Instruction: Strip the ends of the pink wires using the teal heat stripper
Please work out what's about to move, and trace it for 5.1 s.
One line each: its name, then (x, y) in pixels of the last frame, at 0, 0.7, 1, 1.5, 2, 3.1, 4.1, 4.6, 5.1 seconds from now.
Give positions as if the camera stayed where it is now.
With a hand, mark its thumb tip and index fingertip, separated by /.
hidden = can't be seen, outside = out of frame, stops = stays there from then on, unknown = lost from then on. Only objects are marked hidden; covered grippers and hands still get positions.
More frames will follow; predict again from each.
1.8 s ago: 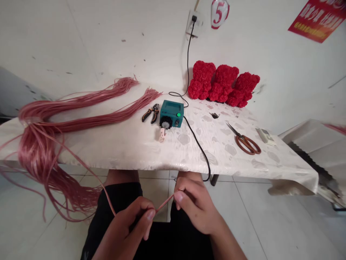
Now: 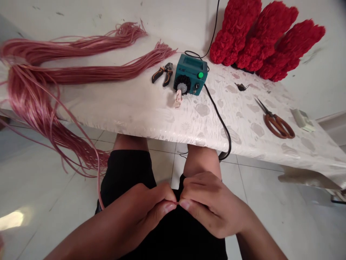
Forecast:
single pink wire: (99, 177) (101, 178) (102, 178) (102, 176) (96, 176) (104, 180) (100, 182) (97, 184) (98, 185)
left hand: (170, 203)/(169, 219) (168, 190)/(164, 211) (169, 192)/(167, 210) (168, 193)/(167, 214) (167, 193)/(172, 203) (170, 193)/(171, 213) (169, 196)/(174, 211) (170, 200)/(172, 213) (174, 203)/(174, 217)
right hand: (183, 204)/(192, 217) (181, 199)/(183, 203) (172, 199)/(173, 194) (177, 195)/(175, 195) (186, 192)/(182, 185) (181, 190)/(183, 195) (182, 193)/(181, 190) (188, 199)/(179, 205) (196, 200)/(195, 211)

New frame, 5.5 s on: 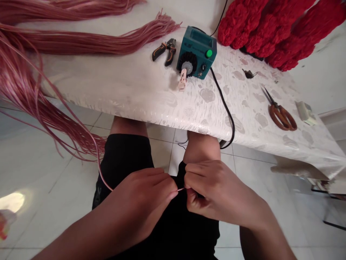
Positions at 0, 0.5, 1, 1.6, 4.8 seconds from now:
single pink wire: (99, 168) (91, 168) (77, 171) (87, 192) hidden
left hand: (175, 193)/(172, 207) (174, 189)/(169, 206) (169, 193)/(163, 208) (171, 209)/(164, 210) unknown
right hand: (198, 189)/(199, 197) (191, 186)/(184, 191) (180, 188)/(180, 202) (179, 203)/(180, 208) unknown

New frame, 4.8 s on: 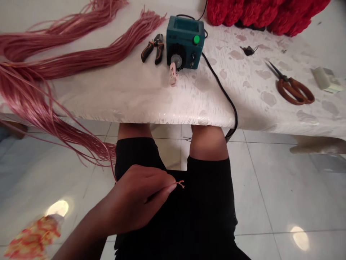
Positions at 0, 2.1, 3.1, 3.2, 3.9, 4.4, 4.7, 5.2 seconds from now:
single pink wire: hidden (69, 149) (95, 154) (95, 156) (93, 157) (100, 155) (101, 159) (103, 161)

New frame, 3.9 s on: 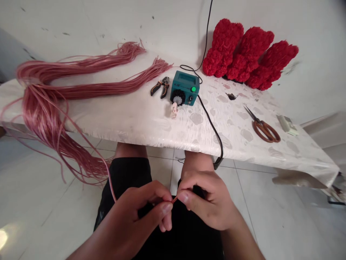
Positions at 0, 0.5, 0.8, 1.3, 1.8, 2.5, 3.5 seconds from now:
single pink wire: (109, 176) (111, 174) (112, 177) (112, 180) (113, 180) (100, 181) (89, 178)
left hand: (167, 201)/(171, 214) (168, 196)/(171, 206) (164, 197)/(168, 208) (166, 200)/(171, 215) (167, 201)/(171, 216) (164, 193)/(163, 211) (164, 184)/(167, 193)
right hand: (179, 197)/(182, 202) (176, 199)/(177, 211) (177, 202)/(183, 213) (180, 203)/(189, 214) (181, 204)/(189, 213) (174, 198)/(175, 209) (169, 189)/(173, 195)

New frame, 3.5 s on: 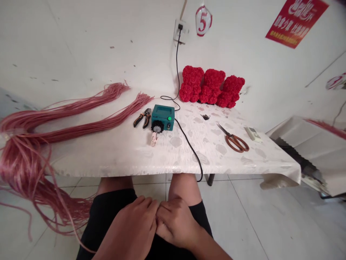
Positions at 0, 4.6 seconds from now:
right hand: (156, 220)/(161, 226) (176, 196)/(170, 196)

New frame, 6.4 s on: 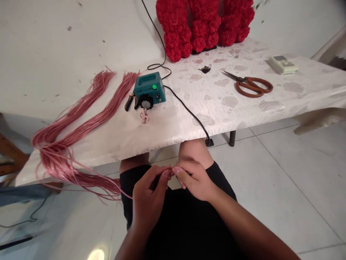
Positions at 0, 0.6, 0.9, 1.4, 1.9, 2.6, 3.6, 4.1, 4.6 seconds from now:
single pink wire: (123, 192) (110, 202) (109, 204) (118, 202) (118, 201) (118, 200) (113, 197) stops
left hand: (167, 172)/(172, 172) (163, 186)/(167, 189) (164, 192)/(169, 197) (168, 192)/(170, 204) (166, 196)/(167, 207) (163, 202)/(165, 215) (151, 183)/(156, 186) (165, 189)/(170, 197) (168, 188)/(172, 201)
right hand: (174, 168)/(175, 183) (170, 184)/(166, 182) (175, 187)/(171, 193) (180, 187)/(179, 194) (178, 187)/(178, 195) (183, 195)/(187, 202) (176, 219)/(176, 213) (171, 189)/(174, 201) (171, 188)/(180, 191)

